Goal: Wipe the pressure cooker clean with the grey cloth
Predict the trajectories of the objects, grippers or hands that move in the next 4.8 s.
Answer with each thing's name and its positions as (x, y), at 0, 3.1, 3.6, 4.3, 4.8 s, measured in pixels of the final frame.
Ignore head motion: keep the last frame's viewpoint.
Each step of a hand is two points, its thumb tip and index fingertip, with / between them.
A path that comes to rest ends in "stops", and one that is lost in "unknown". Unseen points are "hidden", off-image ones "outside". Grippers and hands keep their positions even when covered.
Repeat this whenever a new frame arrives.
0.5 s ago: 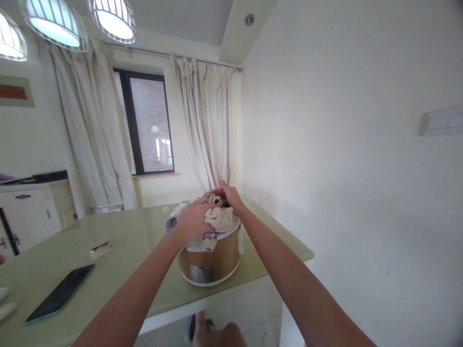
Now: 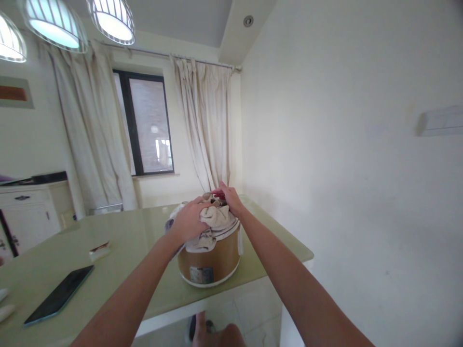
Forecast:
grey cloth: (208, 225) (252, 272) (254, 275) (232, 231) (228, 245)
right hand: (220, 180)/(212, 194) (254, 261)/(249, 266) (260, 262)/(251, 262) (229, 241)/(234, 218) (227, 251)/(233, 232)

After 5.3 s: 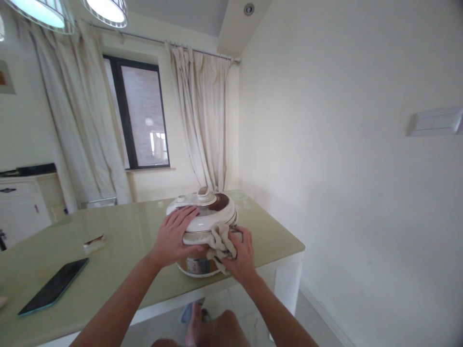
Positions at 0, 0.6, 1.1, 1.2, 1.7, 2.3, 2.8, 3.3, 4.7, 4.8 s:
grey cloth: (223, 244) (195, 245) (234, 226) (241, 225) (221, 253) (225, 199) (208, 218) hidden (198, 198) (196, 202)
left hand: (203, 247)/(199, 210) (192, 237)/(195, 210) (199, 244)/(196, 211) (201, 244)/(196, 210) (202, 244)/(196, 210) (206, 243)/(197, 211) (211, 239)/(189, 206) (224, 215)/(211, 179) (195, 194)/(195, 190) (195, 202)/(197, 196)
right hand: (221, 252)/(223, 232) (194, 251)/(194, 233) (231, 219)/(231, 213) (241, 211)/(240, 208) (220, 252)/(224, 240) (218, 198)/(217, 192) (201, 214)/(202, 204) unknown

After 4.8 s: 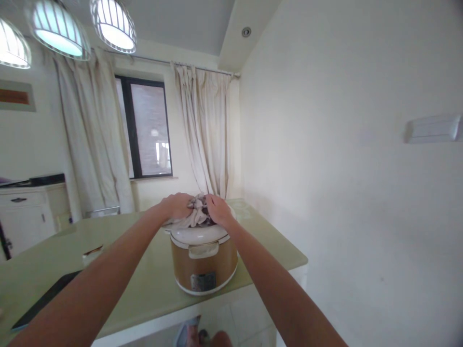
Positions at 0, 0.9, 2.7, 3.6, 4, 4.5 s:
grey cloth: (194, 213) hidden (169, 215) (202, 226) (188, 217) (185, 213)

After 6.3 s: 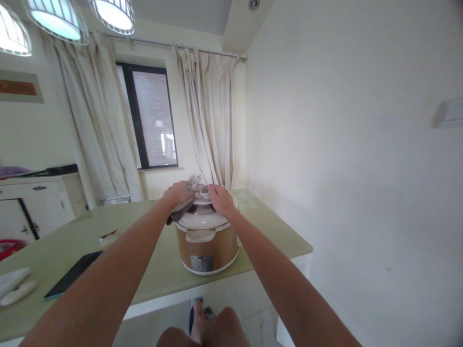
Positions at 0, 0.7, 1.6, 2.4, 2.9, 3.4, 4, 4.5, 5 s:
grey cloth: (185, 198) (184, 203) (199, 217) (200, 219) (196, 215) (197, 212) (196, 211) (191, 220) (195, 213)
left hand: (194, 194)/(190, 189) (191, 199)/(189, 194) (205, 226)/(203, 209) (205, 223)/(204, 210) (211, 205)/(204, 190) (197, 216)/(189, 196) (194, 231)/(199, 219) unknown
right hand: (209, 185)/(205, 194) (208, 184)/(203, 192) (208, 182)/(204, 192) (210, 180)/(203, 190) (206, 185)/(203, 183) (211, 188)/(205, 185) (202, 190)/(210, 194) (203, 190)/(210, 194) (211, 184)/(217, 190)

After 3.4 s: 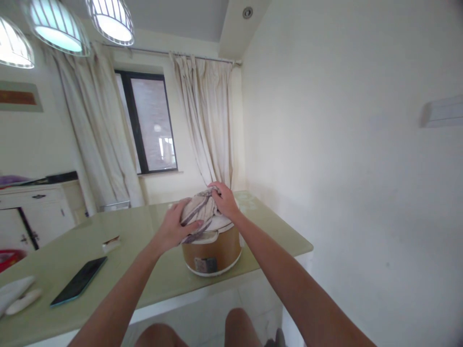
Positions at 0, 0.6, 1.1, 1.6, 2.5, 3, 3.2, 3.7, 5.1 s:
grey cloth: (200, 214) (199, 214) (194, 222) (198, 215) (211, 211) (211, 212) (210, 214) (200, 219) (223, 195)
left hand: (200, 219)/(192, 199) (200, 232)/(204, 220) unknown
right hand: (213, 191)/(207, 188) (204, 193)/(212, 196) (205, 193)/(212, 196) (212, 187)/(218, 192) (222, 205)/(221, 191) (206, 223)/(215, 198) (214, 220)/(214, 199) (198, 237)/(199, 217) (226, 196)/(227, 185)

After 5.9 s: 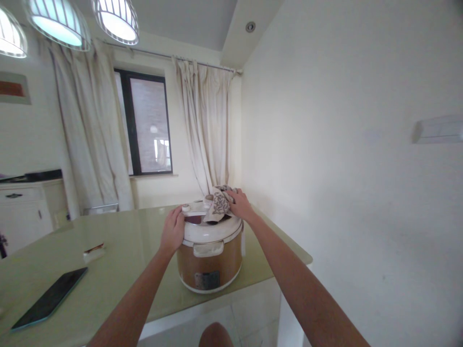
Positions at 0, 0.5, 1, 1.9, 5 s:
grey cloth: (221, 203) (220, 207) (212, 240) (226, 213) hidden
left hand: (181, 213)/(187, 207) (182, 213)/(187, 207) (180, 214)/(186, 207) (181, 213)/(186, 208) (223, 247)/(229, 224)
right hand: (226, 203)/(224, 192) (217, 208)/(224, 202) (214, 241)/(213, 230) (226, 220)/(226, 210) unknown

